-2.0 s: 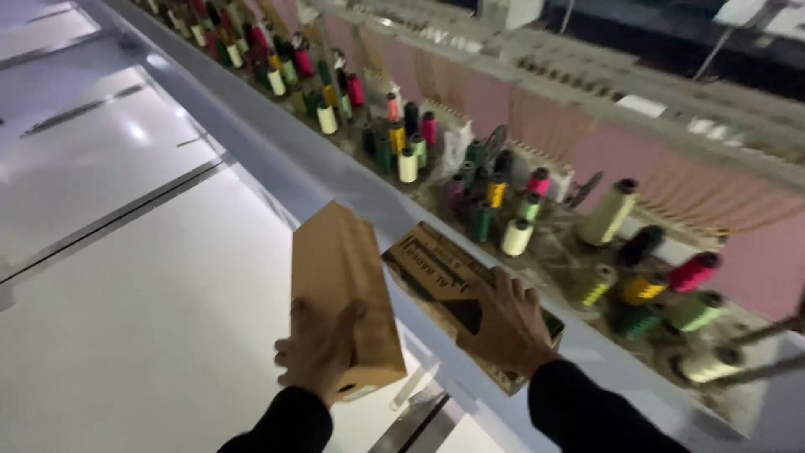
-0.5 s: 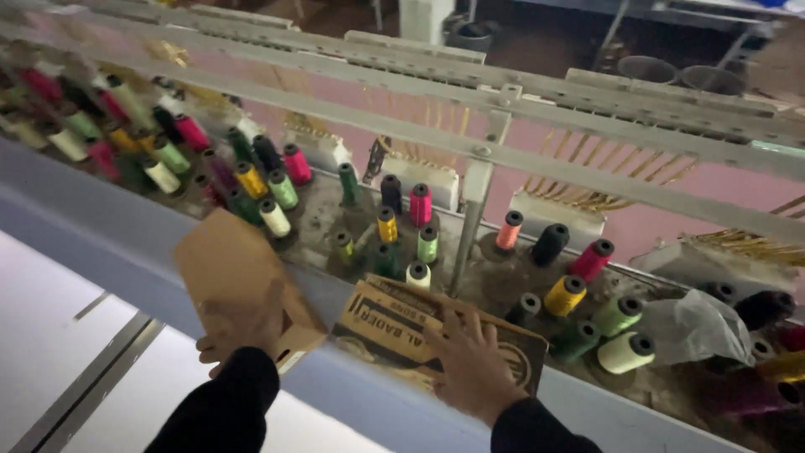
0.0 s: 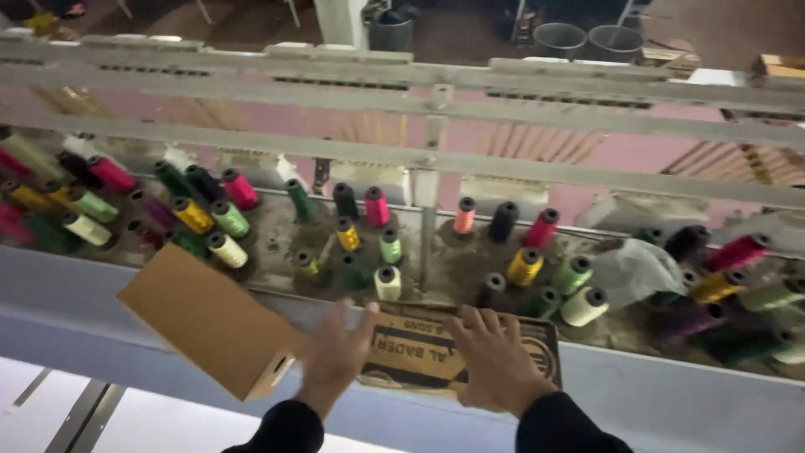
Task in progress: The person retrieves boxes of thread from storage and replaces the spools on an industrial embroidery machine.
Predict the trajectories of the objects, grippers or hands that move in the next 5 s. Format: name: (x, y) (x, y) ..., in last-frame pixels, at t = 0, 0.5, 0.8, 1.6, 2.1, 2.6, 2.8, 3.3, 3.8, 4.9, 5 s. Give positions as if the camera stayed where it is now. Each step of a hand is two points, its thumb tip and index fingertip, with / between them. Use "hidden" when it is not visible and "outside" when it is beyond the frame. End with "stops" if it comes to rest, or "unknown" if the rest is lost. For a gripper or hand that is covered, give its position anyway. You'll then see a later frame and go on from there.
printed cardboard box of pink thread: (455, 352) (609, 374) (646, 387) (599, 389) (623, 389) (593, 376) stops
left hand: (374, 307)/(350, 304) (603, 396)/(546, 314) (638, 378)/(643, 404) (595, 397)/(526, 361) (684, 418)/(667, 331) outside outside outside outside outside outside/(798, 260)
right hand: (467, 397)/(448, 323) (637, 412)/(623, 354) outside/(749, 438) (774, 435)/(761, 429) (735, 374)/(755, 347) outside outside outside outside outside outside

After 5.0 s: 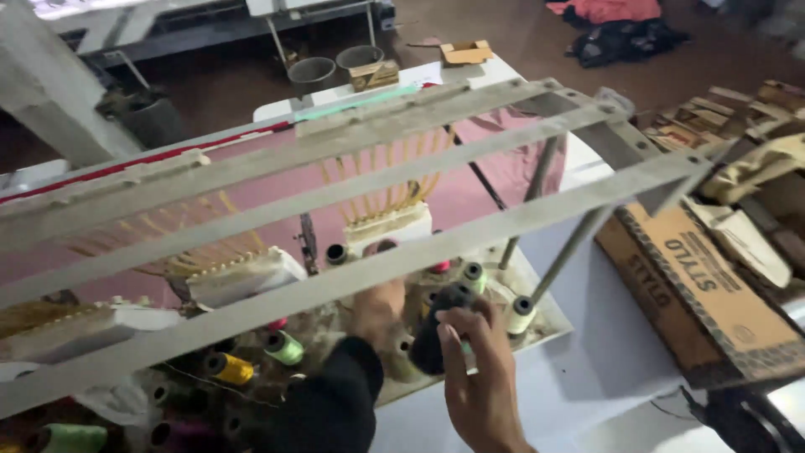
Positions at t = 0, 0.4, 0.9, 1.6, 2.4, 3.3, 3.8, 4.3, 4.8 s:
pink thread spool: (382, 255) (402, 270) stops
black thread spool: (440, 327) (415, 421) (475, 418) (335, 301) (477, 393) outside outside outside (524, 409)
left hand: (391, 281)/(376, 269) (373, 321)/(389, 333) (295, 329)/(302, 345) (356, 355)/(361, 347) (348, 324)/(372, 322) (389, 353)/(380, 364) (408, 300)/(418, 302) (517, 438)/outside outside/(493, 428)
right hand: (449, 330)/(440, 319) (428, 387)/(393, 373) (496, 438)/(488, 391) (344, 308)/(384, 259) (509, 378)/(495, 363) outside outside (526, 435)/outside (506, 398)/(522, 385)

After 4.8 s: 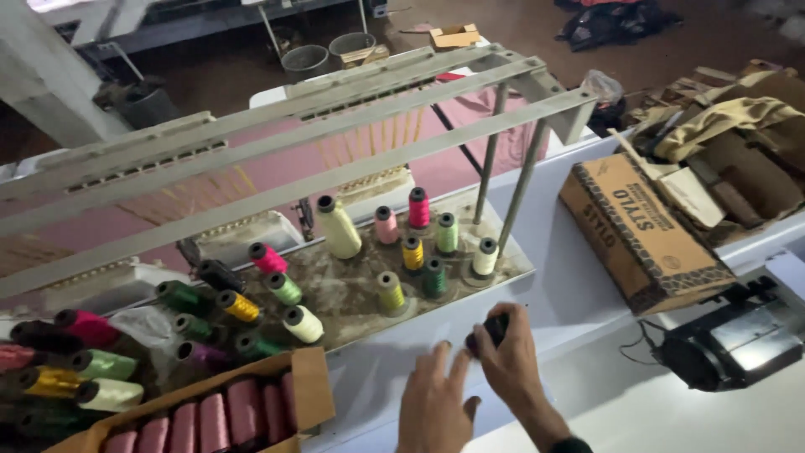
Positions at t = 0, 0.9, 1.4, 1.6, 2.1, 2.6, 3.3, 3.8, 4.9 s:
printed cardboard box of pink thread: (201, 419) (238, 417) outside outside outside stops
pink thread spool: hidden hidden outside outside (122, 406) outside (65, 415) (153, 327) (176, 292)
black thread spool: (220, 276) (220, 276) (220, 276) (220, 276) (220, 276) (220, 276) (203, 300) (187, 323) (169, 444)
left hand: (478, 405)/(465, 353) (174, 443)/(167, 415) unknown
right hand: (477, 330)/(490, 318) (261, 396)/(294, 371) outside/(184, 414) outside (142, 390)/(125, 385) outside (207, 288)/(199, 271) (183, 332)/(212, 307) (174, 408)/(167, 416)

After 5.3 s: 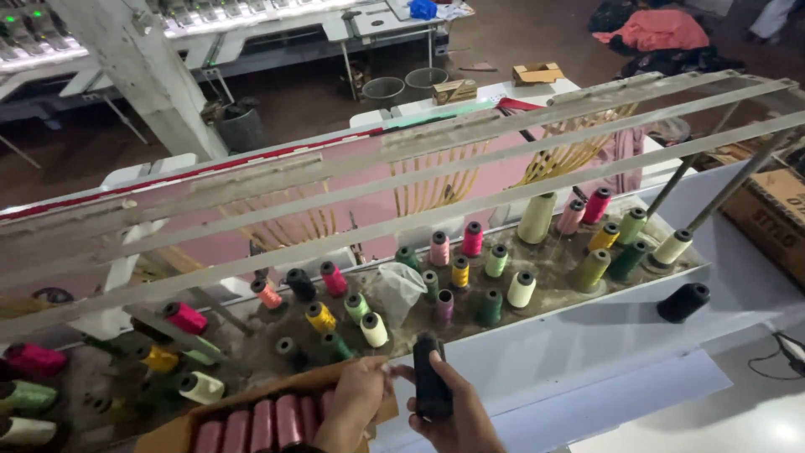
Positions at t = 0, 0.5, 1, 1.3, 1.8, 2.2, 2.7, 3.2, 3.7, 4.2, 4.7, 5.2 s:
black thread spool: (431, 375) (431, 372) (434, 377) (443, 392) (432, 423) (491, 322) (436, 271) (414, 269) (442, 304) (514, 401) (491, 420) (456, 444)
left hand: (382, 366)/(389, 385) (394, 410)/(380, 375) (389, 341)/(384, 336) (413, 294)/(428, 302) (395, 308)/(407, 326) (374, 290)/(390, 306) (396, 283)/(403, 288) (413, 302)/(425, 295) (427, 279)/(442, 278) (357, 273)/(374, 281) (387, 315)/(386, 346) (443, 271)/(451, 273)
right hand: (432, 352)/(409, 363) (438, 347)/(406, 357) (434, 364)/(414, 366) (440, 384)/(427, 372) (441, 434)/(424, 394) (499, 335)/(514, 319) (437, 277)/(472, 259) (412, 256)/(441, 255) (443, 324)/(450, 280) (478, 357)/(470, 344) (466, 417)/(479, 433) (430, 434)/outside

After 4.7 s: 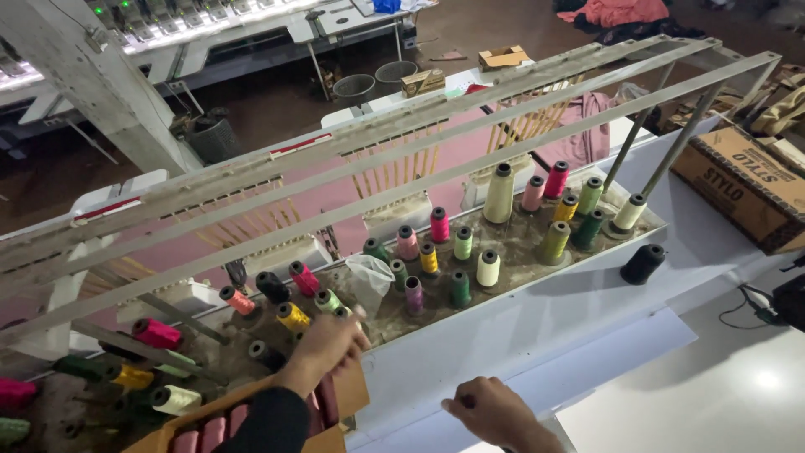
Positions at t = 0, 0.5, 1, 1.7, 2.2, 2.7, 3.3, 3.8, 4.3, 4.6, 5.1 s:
printed cardboard box of pink thread: (249, 420) (249, 420) (249, 420) (249, 420) (266, 445) outside (264, 438) (291, 434) outside outside outside
black thread spool: (470, 403) (440, 430) (463, 412) (475, 331) (450, 337) stops
pink thread spool: hidden hidden hidden hidden (293, 413) (293, 362) (315, 380) (355, 375) (320, 401) (286, 415) (179, 452)
left hand: (359, 311)/(361, 341) (410, 262)/(418, 263) (451, 341)/(434, 377) (380, 384)/(377, 371) (310, 412)/(281, 386) (261, 377)/(228, 417) (203, 435)/(186, 435) outside outside outside outside
right hand: (446, 403)/(461, 416) (414, 423)/(440, 444) (465, 347)/(444, 395) (466, 329)/(481, 313) (342, 365)/(348, 372) (309, 335)/(263, 347) (294, 389)/(317, 392) (350, 404)/(366, 388) (315, 421)/(333, 407) (283, 441)/(303, 421) outside

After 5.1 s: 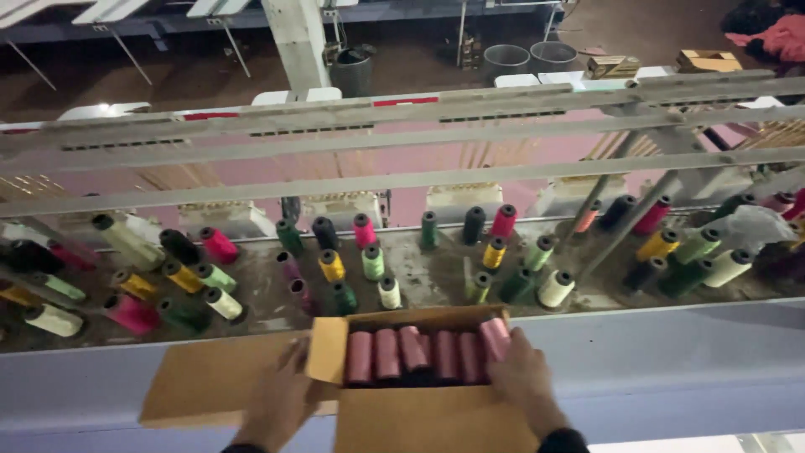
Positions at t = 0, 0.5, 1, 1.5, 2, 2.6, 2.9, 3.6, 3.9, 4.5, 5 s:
plain brown cardboard box: (237, 379) (145, 358) (145, 358) (145, 358) hidden hidden hidden hidden hidden hidden hidden
printed cardboard box of pink thread: (421, 375) (326, 374) (312, 357) stops
pink thread spool: (497, 340) (433, 330) (609, 296) (676, 310) (676, 324) (642, 322) (612, 330) (600, 322) (601, 349) (493, 307) (509, 327)
left hand: (315, 397)/(323, 347) (257, 352)/(249, 322) (462, 320)/(445, 347) (630, 330)/(632, 338) (534, 311)/(537, 324) (571, 330)/(561, 345) (630, 310)/(613, 321) (600, 294)/(601, 311) (608, 323)/(605, 346) (476, 286)/(509, 302) (487, 316)/(503, 328)
right hand: (496, 363)/(507, 348) (417, 349)/(428, 347) (611, 264)/(566, 299) (677, 280)/(641, 310) (670, 291)/(643, 329) (648, 303)/(615, 305) (619, 326)/(607, 313) (653, 296)/(652, 293) (655, 283)/(657, 280) (619, 364)/(618, 368) (606, 237)/(597, 220)

